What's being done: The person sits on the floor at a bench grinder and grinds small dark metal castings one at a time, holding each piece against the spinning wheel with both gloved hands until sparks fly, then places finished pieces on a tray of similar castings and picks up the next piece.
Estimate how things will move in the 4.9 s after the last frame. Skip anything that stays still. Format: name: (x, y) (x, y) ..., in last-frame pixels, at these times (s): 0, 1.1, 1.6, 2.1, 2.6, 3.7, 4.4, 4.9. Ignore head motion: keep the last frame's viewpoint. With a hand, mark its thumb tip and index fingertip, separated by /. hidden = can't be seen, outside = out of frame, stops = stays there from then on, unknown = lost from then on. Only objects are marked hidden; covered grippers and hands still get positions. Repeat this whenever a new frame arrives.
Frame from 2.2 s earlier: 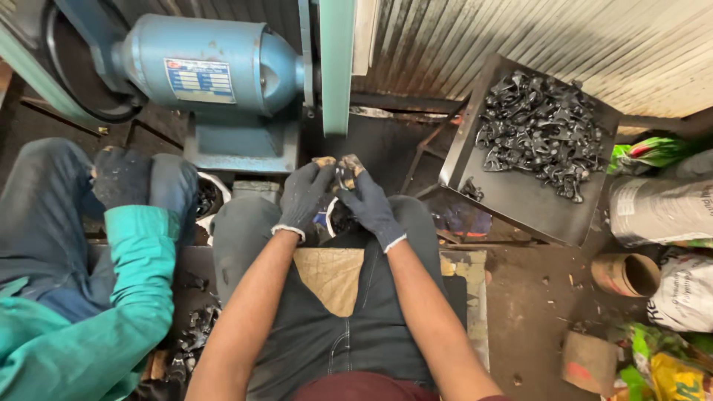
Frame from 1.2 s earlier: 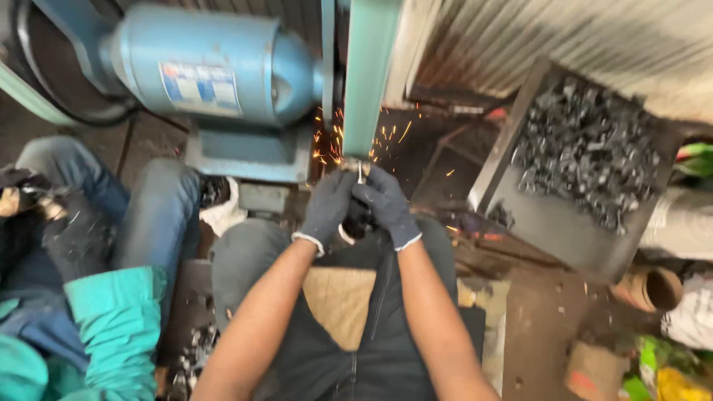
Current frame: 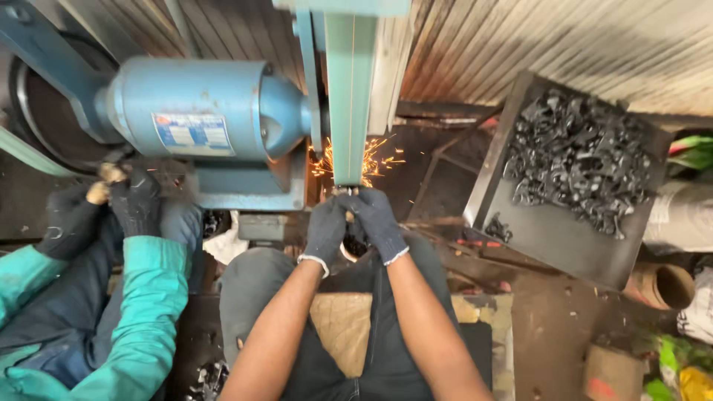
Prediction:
small dark metal casting: (349, 193) (376, 183) hidden hidden hidden hidden hidden hidden
small dark metal casting: (502, 233) (502, 233) (502, 233) (502, 213) hidden (347, 207) (380, 196) (354, 186)
left hand: (342, 195)/(350, 200) (361, 202)/(368, 200) (355, 216)/(351, 213) (385, 243)/(381, 240) (410, 272)/(410, 268) (339, 198)/(328, 200) (370, 201)/(371, 192) (352, 187)/(348, 194)
right hand: (343, 198)/(338, 198) (377, 181)/(375, 172) (426, 201)/(428, 188) (495, 215)/(505, 202) (471, 184)/(477, 192) (347, 201)/(341, 195) (386, 202)/(384, 194) (364, 188)/(360, 187)

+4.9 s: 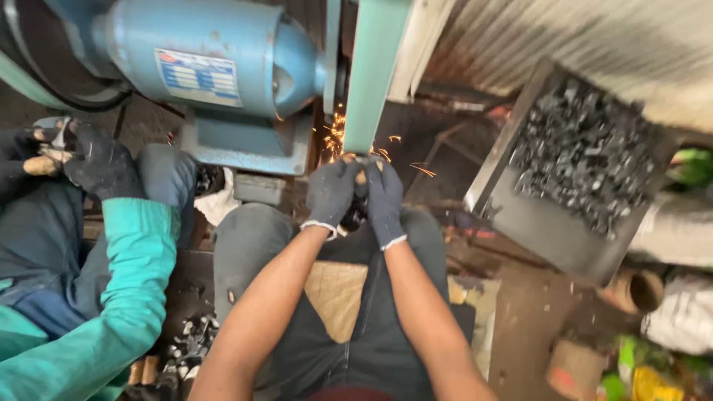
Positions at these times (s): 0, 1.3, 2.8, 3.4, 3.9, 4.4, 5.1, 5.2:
small dark metal casting: (361, 159) (367, 165) (360, 155) (364, 182) (367, 185) (355, 158) (355, 160) (356, 167)
left hand: (358, 160)/(352, 167) (363, 165)/(357, 176) (356, 166)/(349, 175) (358, 176)/(350, 177) (358, 181)/(363, 191) (345, 161)/(344, 166) (350, 161)/(340, 166) (348, 167)/(343, 174)
right hand: (370, 163)/(365, 162) (375, 174)/(370, 173) (371, 163)/(367, 165) (361, 194)/(369, 165) (358, 205)/(355, 172) (350, 163)/(343, 160) (350, 174)/(348, 154) (352, 188)/(349, 161)

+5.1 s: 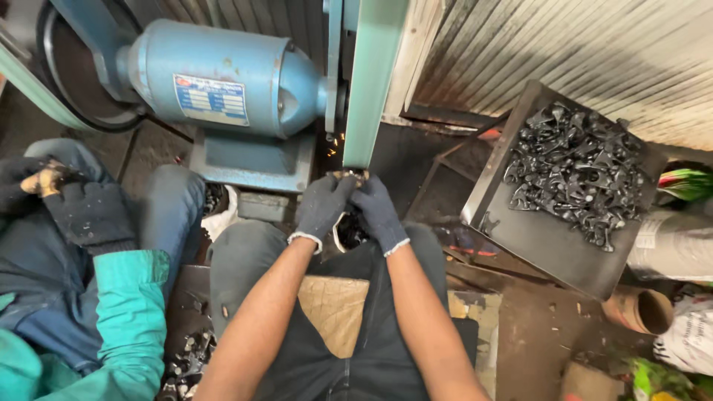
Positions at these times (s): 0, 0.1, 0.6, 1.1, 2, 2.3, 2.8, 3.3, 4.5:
small dark metal casting: (355, 177) (356, 184) (353, 180) (372, 186) hidden hidden hidden hidden hidden
small dark metal casting: (488, 224) (488, 224) (488, 224) (488, 224) (495, 225) (506, 203) (374, 196) (350, 179) (384, 190)
left hand: (351, 178)/(340, 184) (349, 184)/(344, 191) (346, 189)/(353, 196) (363, 199)/(355, 205) (377, 222)/(373, 214) (399, 226)/(399, 214) (359, 205)/(349, 188) (337, 182)/(330, 196) (374, 192)/(359, 199)
right hand: (351, 191)/(349, 173) (352, 205)/(350, 179) (349, 184)/(343, 178) (375, 188)/(379, 177) (486, 219)/(512, 212) (485, 200)/(505, 191) (376, 209)/(368, 202) (349, 187)/(347, 190) (387, 194)/(389, 183)

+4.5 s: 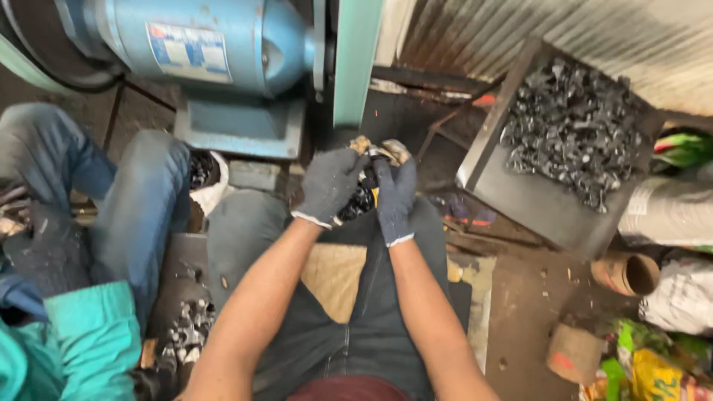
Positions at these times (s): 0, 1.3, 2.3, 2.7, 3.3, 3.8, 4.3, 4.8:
small dark metal casting: (378, 153) (355, 139) (344, 154) (346, 140) (368, 144) (352, 171) (344, 158) (355, 154)
left hand: (367, 156)/(352, 165) (353, 150)/(350, 147) (335, 153)/(328, 160) (339, 150)/(333, 159) (365, 147)/(359, 158) (341, 163)/(331, 174) (337, 155)/(336, 169) (344, 164)/(343, 164)
right hand: (381, 158)/(383, 147) (362, 150)/(358, 152) (348, 163)/(345, 164) (351, 148)/(345, 147) (378, 145)/(374, 144) (342, 187)/(354, 158) (338, 162)/(332, 150) (350, 171)/(344, 152)

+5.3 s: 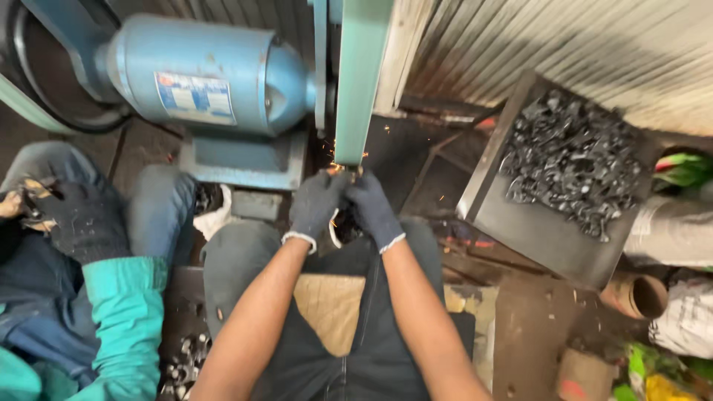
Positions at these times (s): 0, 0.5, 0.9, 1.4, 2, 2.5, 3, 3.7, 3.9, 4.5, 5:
small dark metal casting: (351, 174) (349, 176) (359, 185) (374, 157) hidden hidden hidden hidden hidden hidden hidden
small dark metal casting: hidden hidden hidden hidden (524, 152) (409, 210) (362, 182) (369, 175) (380, 192) (375, 176) (353, 182)
left hand: (346, 175)/(330, 179) (337, 183)/(339, 193) (348, 188)/(346, 190) (351, 180)/(365, 181) (361, 218)/(355, 210) (386, 232)/(390, 209) (350, 197)/(342, 189) (360, 175)/(357, 186) (368, 194)/(354, 208) (366, 181)/(355, 187) (348, 181)/(347, 182)
right hand: (342, 184)/(338, 172) (344, 189)/(340, 183) (353, 200)/(353, 178) (371, 163)/(374, 152) (507, 170)/(529, 159) (426, 219)/(432, 203) (366, 198)/(357, 195) (374, 182)/(371, 177) (380, 201)/(380, 192) (378, 182)/(376, 173) (357, 187)/(359, 185)

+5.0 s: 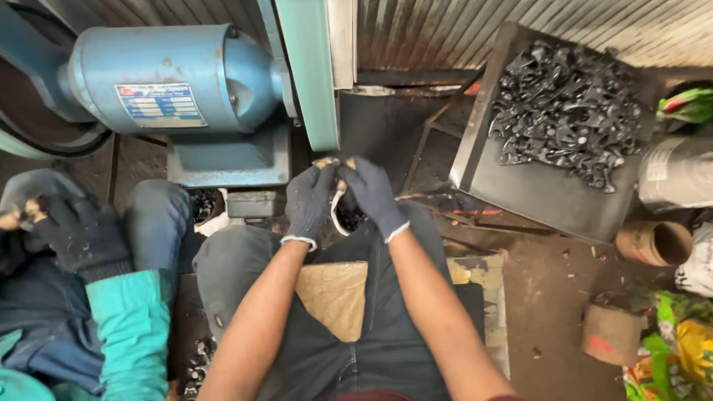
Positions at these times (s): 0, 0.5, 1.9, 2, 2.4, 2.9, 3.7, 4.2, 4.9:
small dark metal casting: (339, 166) (344, 163) (336, 159) (341, 161) (355, 159) (342, 185) (336, 157) stops
left hand: (332, 165)/(333, 167) (336, 166)/(333, 181) (331, 166)/(328, 176) (335, 167)/(330, 177) (348, 161)/(347, 169) (331, 179)/(330, 178) (328, 159)/(332, 170) (323, 165)/(325, 171) (327, 166)/(334, 174)
right hand: (345, 171)/(347, 168) (350, 174)/(346, 174) (346, 166)/(344, 172) (352, 163)/(348, 168) (363, 156)/(359, 158) (340, 200)/(343, 167) (332, 162)/(325, 157) (330, 174)/(325, 158) (333, 177)/(325, 164)

